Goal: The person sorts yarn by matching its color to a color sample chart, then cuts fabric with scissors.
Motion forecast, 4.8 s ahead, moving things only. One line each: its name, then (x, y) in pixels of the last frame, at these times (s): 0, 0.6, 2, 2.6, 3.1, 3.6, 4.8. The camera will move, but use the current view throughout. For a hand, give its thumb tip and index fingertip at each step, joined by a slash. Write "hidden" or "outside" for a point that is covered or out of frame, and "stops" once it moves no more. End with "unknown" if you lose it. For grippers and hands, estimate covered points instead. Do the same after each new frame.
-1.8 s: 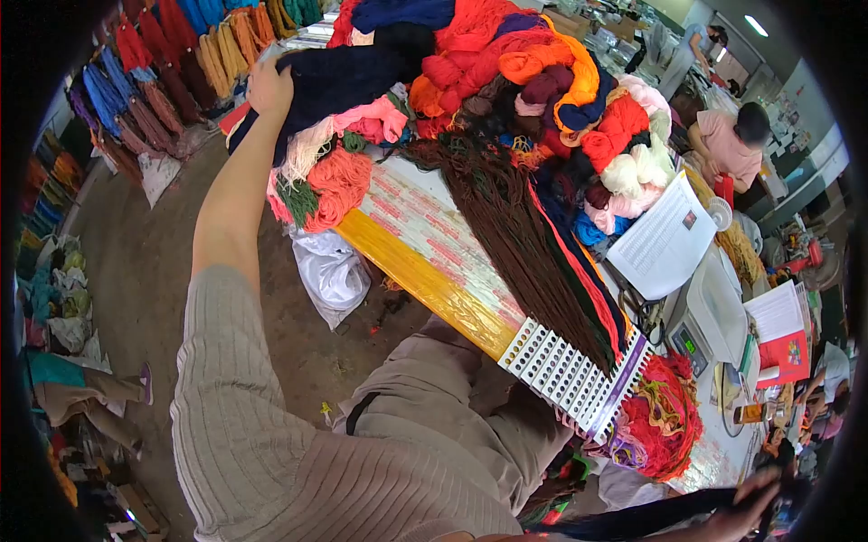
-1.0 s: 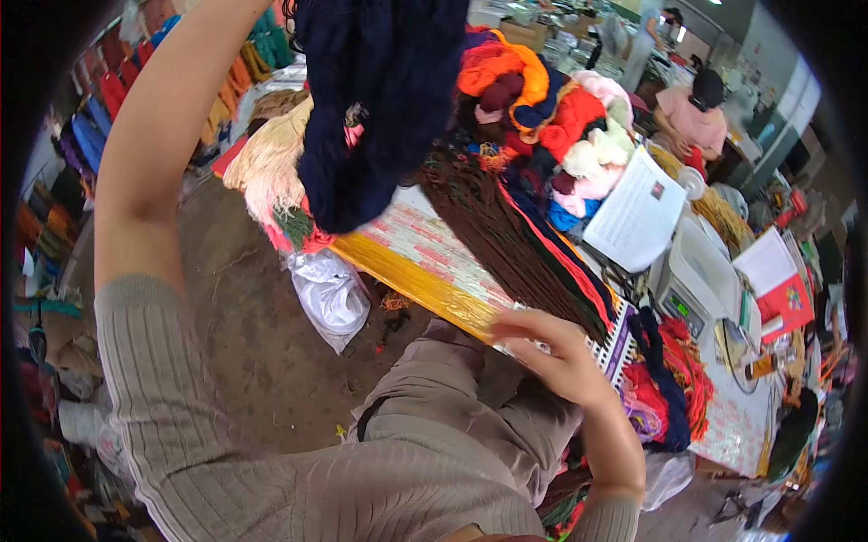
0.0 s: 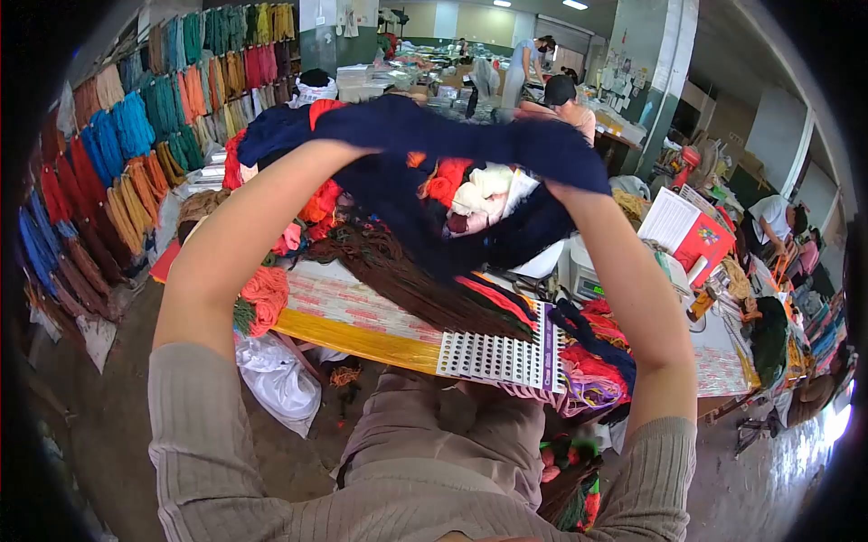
large navy yarn skein: (441, 149) (468, 138) (629, 173) (597, 191) (642, 161) (652, 172) (612, 240)
left hand: (417, 136)/(436, 120) (368, 136)/(368, 114) (631, 186)/(640, 144) (482, 127)/(492, 96) (564, 127)/(559, 113) (613, 191)/(609, 176) (533, 151)/(523, 134)
right hand: (548, 110)/(526, 105) (639, 126)/(634, 127) (666, 113)/(660, 89) (725, 256)/(728, 234) (707, 170)/(699, 134) (695, 129)/(690, 102) (731, 304)/(737, 274)

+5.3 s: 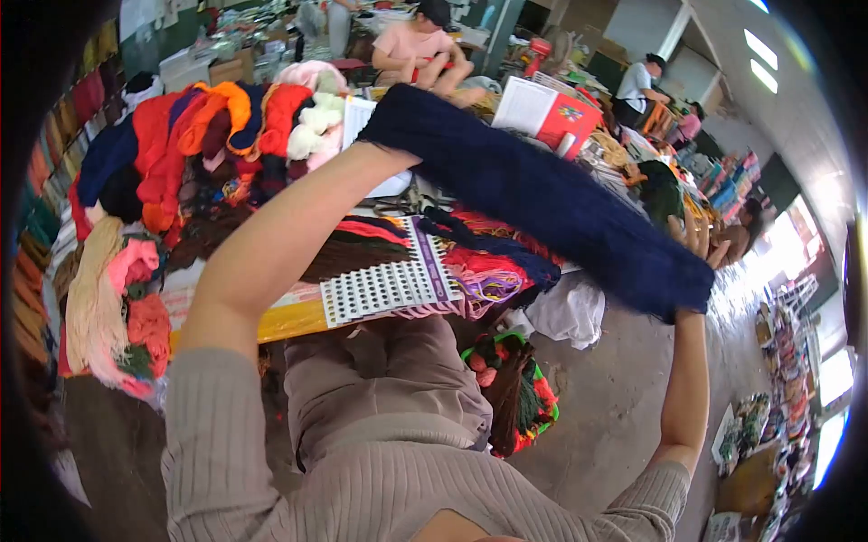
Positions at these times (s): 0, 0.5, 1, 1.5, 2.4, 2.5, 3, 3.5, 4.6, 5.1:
large navy yarn skein: (536, 196) (553, 328) (525, 303) (496, 307) (510, 323) (515, 326) (508, 355) (435, 356) (423, 355) (413, 347)
large black-handled scissors: (404, 203) (404, 203) (404, 203) (404, 203) (404, 203) (404, 203) (404, 203) (404, 203) (498, 247) (473, 382)
left hand: (466, 114)/(474, 87) (527, 367)/(530, 359) (517, 322)/(518, 302) (441, 275)/(441, 276) (449, 332)/(449, 340) (452, 318)/(449, 321) (490, 373)/(479, 391) (433, 342)/(434, 372) (403, 334)/(413, 361) (388, 326)/(397, 357)
right hand: (670, 240)/(680, 217) (598, 327)/(594, 275) (567, 296)/(532, 265) (555, 285)/(524, 258) (583, 294)/(554, 271) (589, 300)/(560, 276) (560, 319)/(535, 317) (420, 198)/(429, 190) (507, 248)/(491, 242) (480, 397)/(468, 401)

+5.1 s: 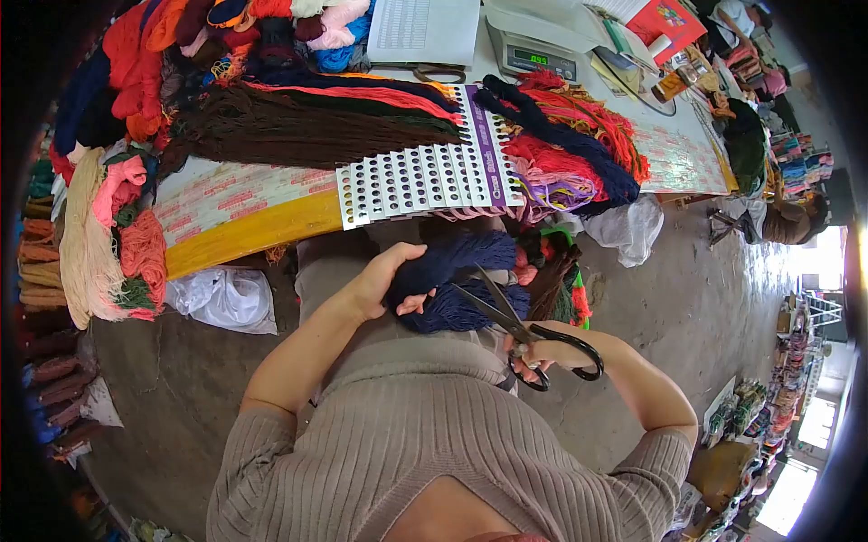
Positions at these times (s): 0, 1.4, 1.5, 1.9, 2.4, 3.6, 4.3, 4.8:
large navy yarn skein: (454, 278) (488, 275) (498, 282) (512, 286) (375, 354) (328, 319) (325, 320) (252, 325)
large black-handled scissors: (522, 332) (515, 317) (524, 321) (548, 323) (601, 280) (483, 314) (499, 312) (457, 304)
left hand: (422, 245)/(431, 289) (482, 312)/(445, 313) (496, 325)/(458, 323) (519, 333)/(490, 324) (224, 389)/(247, 402) (102, 374)/(101, 368) (108, 371)/(106, 368) (108, 359)/(108, 368)
right hand: (528, 356)/(511, 353) (502, 329)/(505, 335) (508, 333)/(514, 338) (529, 336)/(529, 335) (589, 280)/(582, 280) (489, 317)/(491, 308) (499, 322)/(499, 309) (450, 314)/(447, 301)

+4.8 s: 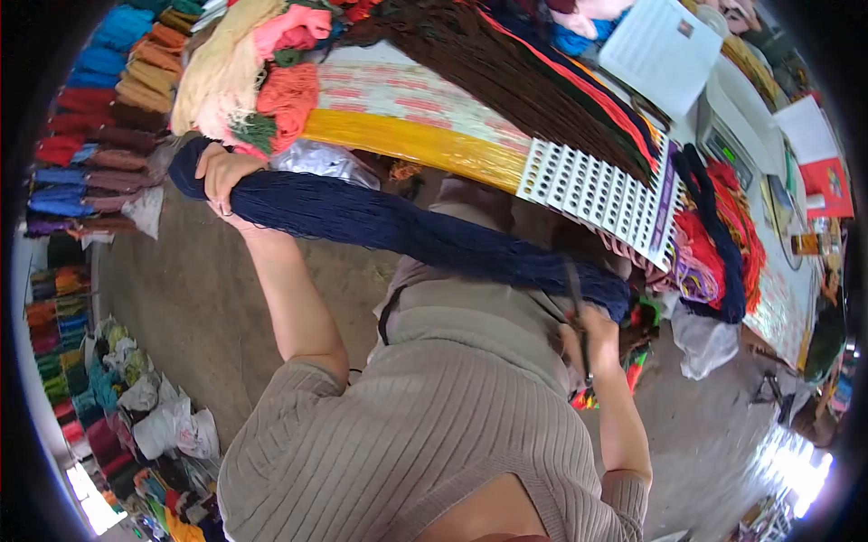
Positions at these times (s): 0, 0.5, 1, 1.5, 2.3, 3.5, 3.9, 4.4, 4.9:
large navy yarn skein: (393, 228) (364, 237) (404, 211) (452, 221) (462, 199) (469, 180) (396, 166) (515, 258) (505, 250)
large black-handled scissors: (579, 322) (481, 290) (534, 287) (679, 176) (657, 107) (675, 109) stops
printed white paper chart: (660, 57) (660, 57) (660, 57) (660, 57) (660, 57) (654, 23) (644, 37) stops
left hand: (205, 171)/(198, 179) (172, 188)/(171, 203) (214, 169)/(205, 169) (241, 138)/(242, 143) (263, 108)/(266, 112) (250, 84)/(270, 74) (101, 71)/(103, 62) (158, 127)/(161, 124) (375, 172)/(386, 173)
right hand: (567, 326)/(573, 315) (485, 305)/(497, 291) (518, 312)/(512, 297) (662, 182)/(678, 181) (667, 94)/(680, 99) (643, 57)/(665, 50) (488, 214)/(470, 247) (685, 273)/(646, 304) (679, 286)/(646, 282)

